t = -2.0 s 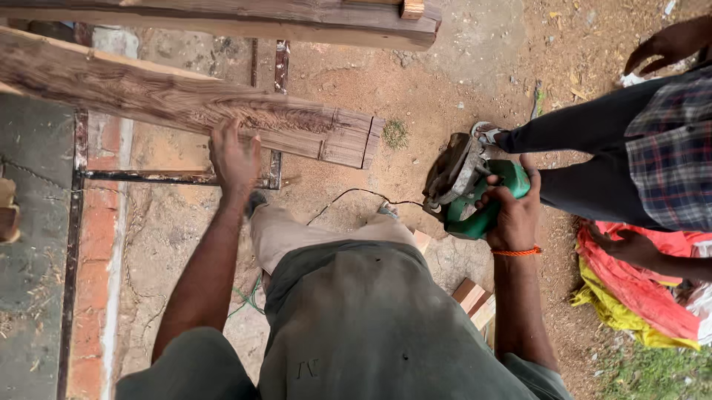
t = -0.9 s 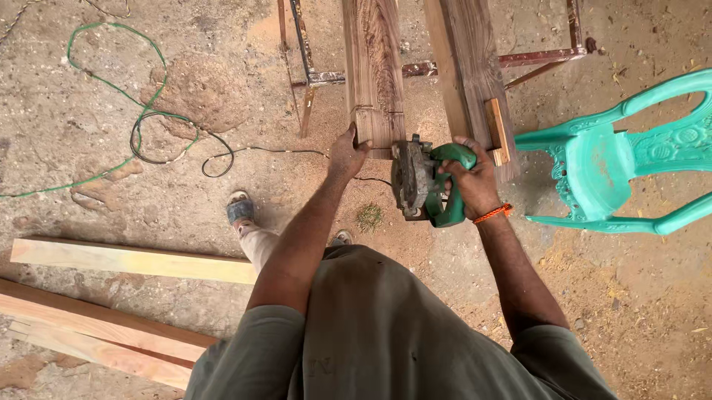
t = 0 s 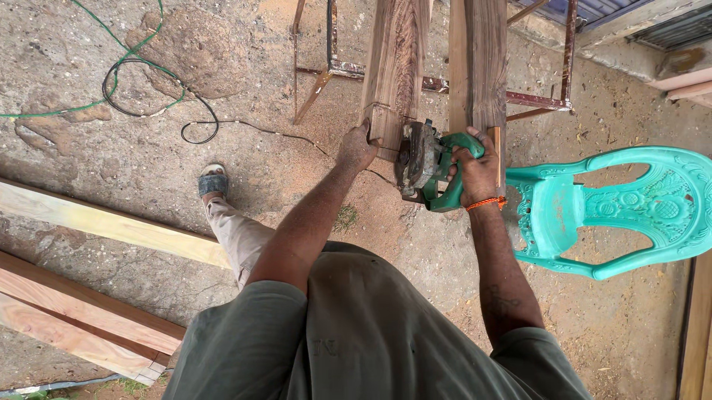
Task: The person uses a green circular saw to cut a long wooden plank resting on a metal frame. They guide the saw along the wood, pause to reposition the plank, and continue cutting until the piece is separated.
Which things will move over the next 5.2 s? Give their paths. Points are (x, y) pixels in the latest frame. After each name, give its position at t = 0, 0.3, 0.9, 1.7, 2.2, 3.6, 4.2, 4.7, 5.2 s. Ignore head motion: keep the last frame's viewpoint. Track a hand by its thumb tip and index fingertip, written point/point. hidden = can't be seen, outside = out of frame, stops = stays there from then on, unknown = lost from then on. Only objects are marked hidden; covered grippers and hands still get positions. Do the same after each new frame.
green circular saw: (434, 167) (436, 154) (438, 139) (439, 137) (438, 127) (421, 164) (421, 144) (425, 122) (422, 122)
long wooden plank with saw cuts: (395, 69) (394, 64) (398, 50) (403, 50) (402, 51) (384, 86) stops
left hand: (380, 141)/(363, 118) (378, 141)/(362, 118) (378, 137)/(362, 114) (382, 131)/(366, 108) (381, 123)/(366, 107) (461, 210)/(440, 191) (463, 191)/(441, 170) (465, 167)/(444, 145) (459, 170)/(438, 146)
right hand: (457, 150)/(466, 129) (459, 136)/(468, 115) (460, 122)/(470, 101) (459, 134)/(473, 110) (457, 124)/(469, 102) (444, 152)/(456, 132) (444, 132)/(456, 110) (448, 105)/(461, 83) (444, 111)/(457, 91)

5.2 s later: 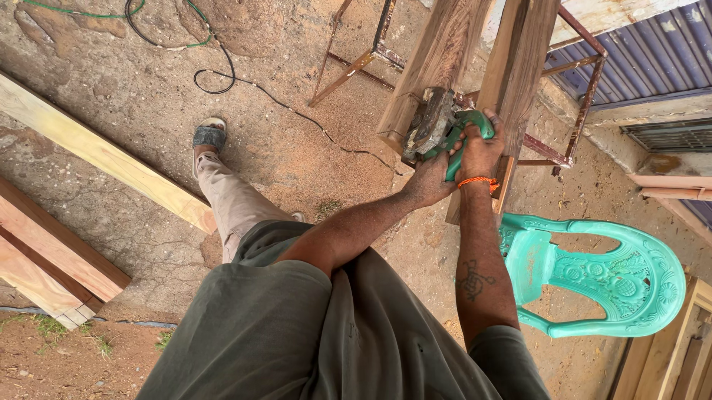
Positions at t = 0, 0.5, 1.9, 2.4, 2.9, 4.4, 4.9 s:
green circular saw: (443, 131) (438, 140) (395, 248) hidden hidden (454, 200) (447, 164)
long wooden plank with saw cuts: (439, 64) (439, 64) (439, 64) outside outside (439, 66) (439, 66)
left hand: (464, 186)/(450, 159) (454, 198)/(442, 171) (456, 146)/(451, 139) outside/(428, 5) (456, 2)/outside (456, 271)/(458, 238) (470, 210)/(453, 192)
right hand: (467, 125)/(482, 111) (462, 141)/(479, 124) (425, 258)/(424, 257) (427, 266)/(426, 266) unknown

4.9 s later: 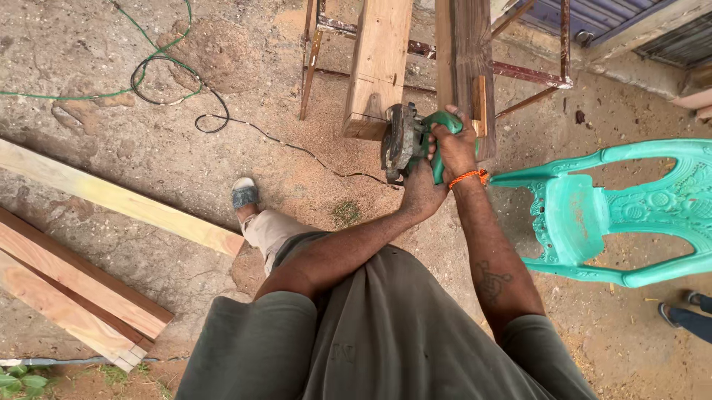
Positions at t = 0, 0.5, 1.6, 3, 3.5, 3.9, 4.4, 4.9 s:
green circular saw: (417, 144) (417, 134) (416, 113) (414, 97) (404, 135) (400, 126) (399, 121) (399, 114)
left hand: (452, 181)/(432, 169) (455, 168)/(436, 160) (451, 162)/(435, 143) (452, 148)/(432, 129) (439, 179)/(424, 164) (437, 173)/(423, 158) (435, 170)/(422, 152) (437, 164)/(422, 146)
right hand: (433, 127)/(445, 108) (439, 119)/(451, 101) (437, 102)/(450, 84) (438, 88)/(450, 69) (424, 124)/(437, 102) (421, 112)/(434, 92) (420, 106)/(430, 88) (421, 102)/(433, 83)

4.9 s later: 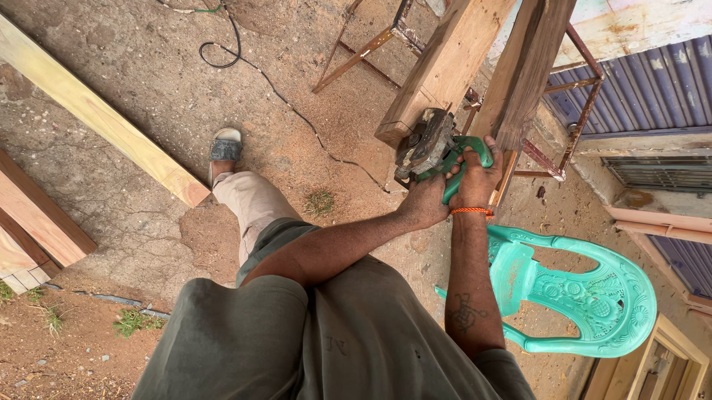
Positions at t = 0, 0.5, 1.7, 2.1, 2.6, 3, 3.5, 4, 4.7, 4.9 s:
green circular saw: (438, 149) (445, 144) (445, 139) (439, 146) (434, 215) (537, 233) (566, 118) (541, 94) (509, 107) (506, 106)
long wooden plank with saw cuts: (447, 64) (447, 64) (447, 64) (447, 64) (447, 64) (447, 64) (477, 23) outside outside outside
left hand: (451, 211)/(443, 187) (463, 209)/(450, 183) (462, 201)/(448, 174) (449, 206)/(440, 185) (432, 270)/(429, 250) (459, 237)/(463, 220) (387, 115)/(363, 87) (403, 115)/(382, 99) (387, 107)/(362, 94) (361, 88)/(336, 80)
right hand: (467, 149)/(483, 137) (474, 145)/(491, 133) (472, 144)/(490, 131) (464, 151)/(482, 137) (466, 221)/(482, 210) (564, 238)/(584, 227) (588, 122)/(604, 110) (535, 90)/(553, 76) (501, 124)/(535, 122) (499, 125)/(532, 124)

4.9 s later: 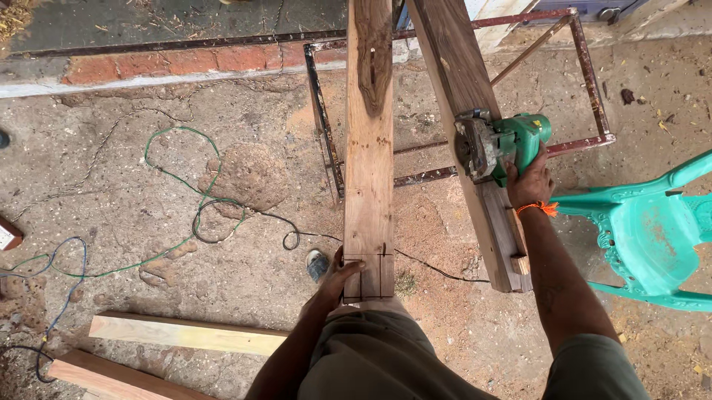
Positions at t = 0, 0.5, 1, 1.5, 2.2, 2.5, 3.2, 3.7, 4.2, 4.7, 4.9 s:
green circular saw: (501, 146) (498, 145) (515, 164) (525, 196) stops
long wooden plank with saw cuts: (369, 128) (325, 140) (322, 153) (310, 172) (320, 169) (328, 190) (407, 259) (412, 187) (405, 154) (412, 172) (442, 189)
left hand: (360, 264)/(346, 247) (270, 320)/(271, 306) (235, 306)/(245, 309) (214, 284)/(226, 291) (162, 279)/(182, 267) (172, 253)/(186, 256) (324, 132)/(314, 136) (384, 102)/(382, 105) (402, 158)/(414, 151) (439, 203)/(435, 188) (464, 207)/(455, 198)
right hand: (508, 167)/(543, 141) (511, 163)/(544, 138) (532, 184)/(561, 174) (391, 215)/(404, 206) (425, 120)/(413, 115) (435, 161)/(416, 148) (491, 395)/(499, 363) (468, 353)/(471, 334) (306, 252)/(296, 254) (316, 341)/(312, 342) outside

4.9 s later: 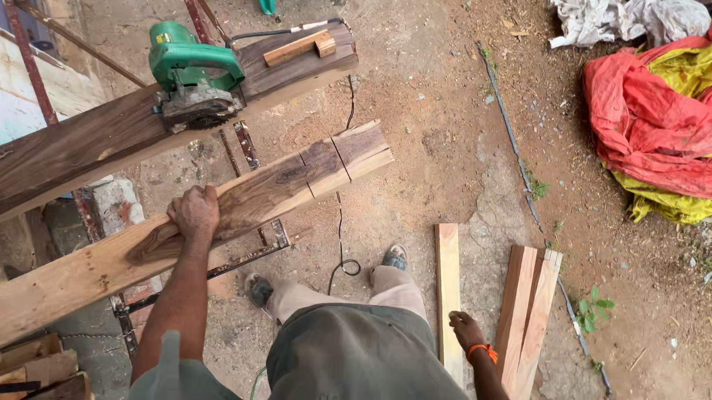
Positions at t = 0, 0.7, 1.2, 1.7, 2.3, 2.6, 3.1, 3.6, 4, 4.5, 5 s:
green circular saw: (195, 78) (195, 78) (171, 157) (173, 96) (257, 154) (243, 172) (222, 185) (216, 187) (211, 186) stops
long wooden plank with saw cuts: (189, 228) (225, 293) (229, 282) stops
left hand: (214, 190)/(206, 195) (244, 254)/(233, 259) (300, 295)/(302, 295) (381, 324)/(378, 318) (350, 158)/(308, 183) (294, 166)/(284, 182) (269, 183)/(263, 196) (271, 181)/(263, 195) (271, 181)/(262, 196) (280, 175)/(266, 194) (284, 171)/(269, 193)
right hand: (447, 316)/(446, 313) (390, 139)/(381, 130) (170, 150)/(130, 132) (143, 80)/(93, 61) (260, 184)/(220, 170) (241, 220)/(208, 214) (218, 231)/(192, 225) (218, 228)/(192, 224) (217, 229)/(188, 223) (224, 221)/(192, 217) (230, 221)/(198, 217)

